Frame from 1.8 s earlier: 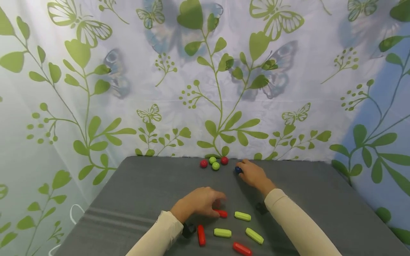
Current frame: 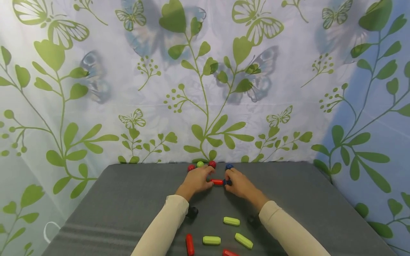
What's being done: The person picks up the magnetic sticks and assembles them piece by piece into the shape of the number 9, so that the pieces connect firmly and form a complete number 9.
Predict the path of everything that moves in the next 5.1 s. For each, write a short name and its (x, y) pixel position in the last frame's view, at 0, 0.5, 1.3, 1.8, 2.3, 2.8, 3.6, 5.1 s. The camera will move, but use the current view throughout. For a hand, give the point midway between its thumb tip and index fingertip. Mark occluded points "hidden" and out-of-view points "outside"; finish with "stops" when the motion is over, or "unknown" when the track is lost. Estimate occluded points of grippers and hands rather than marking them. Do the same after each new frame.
lime green magnetic stick: (231, 221) (231, 221) (231, 221) (231, 221) (231, 221) (231, 221) (232, 221) (200, 188)
left hand: (216, 178) (208, 173) (208, 178) (208, 180) (210, 180) (208, 179) (233, 221) (201, 191)
right hand: (229, 185) (229, 183) (230, 181) (230, 180) (229, 180) (229, 180) (217, 180) (218, 180)

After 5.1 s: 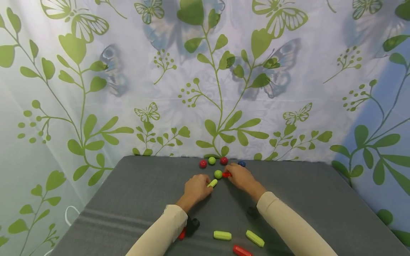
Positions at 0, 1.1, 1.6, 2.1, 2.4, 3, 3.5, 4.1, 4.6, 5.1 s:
left hand: (213, 187) (217, 185) (218, 185) (219, 184) (219, 185) (221, 185) (221, 185) (220, 185) (213, 176) (207, 162)
right hand: (230, 177) (230, 177) (230, 177) (230, 177) (230, 177) (230, 177) (230, 177) (222, 174) stops

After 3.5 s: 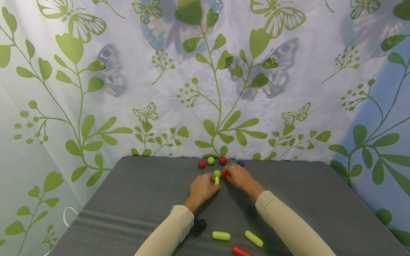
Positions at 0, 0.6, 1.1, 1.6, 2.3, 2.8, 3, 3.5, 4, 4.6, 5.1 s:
red magnetic ball: (202, 164) (202, 164) (202, 164) (202, 163) (200, 164) (204, 167) (206, 171) (211, 187) (213, 190) (216, 191) (216, 191)
left hand: (220, 185) (219, 185) (212, 176) (205, 162) (205, 164) (210, 169) (212, 173) (216, 189) (218, 192) stops
right hand: (229, 177) (221, 174) stops

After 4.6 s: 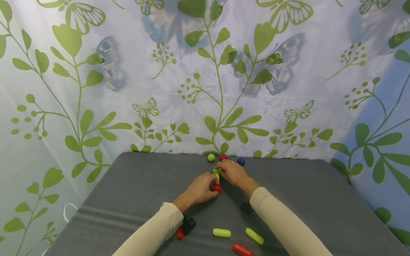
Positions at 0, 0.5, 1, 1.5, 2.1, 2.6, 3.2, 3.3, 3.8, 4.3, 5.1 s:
lime green magnetic stick: (222, 233) (222, 233) (222, 233) (222, 233) (223, 227) (235, 197) (228, 191) stops
right hand: (221, 171) (222, 171) (225, 206) (222, 239) (224, 232) (236, 202) (231, 195) (230, 194) (230, 194) (230, 194) (246, 224)

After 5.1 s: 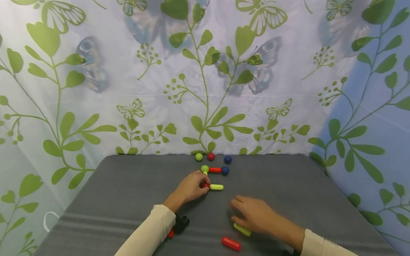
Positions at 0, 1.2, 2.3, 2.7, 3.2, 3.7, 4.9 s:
lime green magnetic stick: (242, 228) (246, 226) (232, 181) (230, 178) (227, 178) stops
left hand: (211, 188) (222, 172) (221, 172) (221, 172) (221, 173) (220, 172) (224, 182)
right hand: (234, 217) (247, 232) (236, 183) (234, 181) (230, 179) (229, 180) (231, 161)

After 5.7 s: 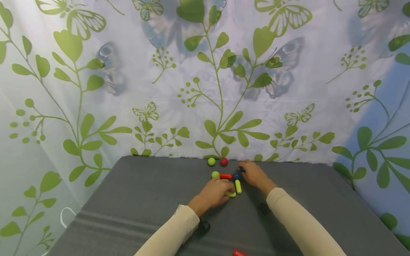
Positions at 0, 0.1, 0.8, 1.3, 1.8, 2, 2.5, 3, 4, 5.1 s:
blue magnetic ball: (242, 169) (243, 170) (243, 191) (241, 196) stops
right hand: (243, 171) (244, 171) (242, 195) (239, 200) (238, 201) (238, 201) (242, 188) stops

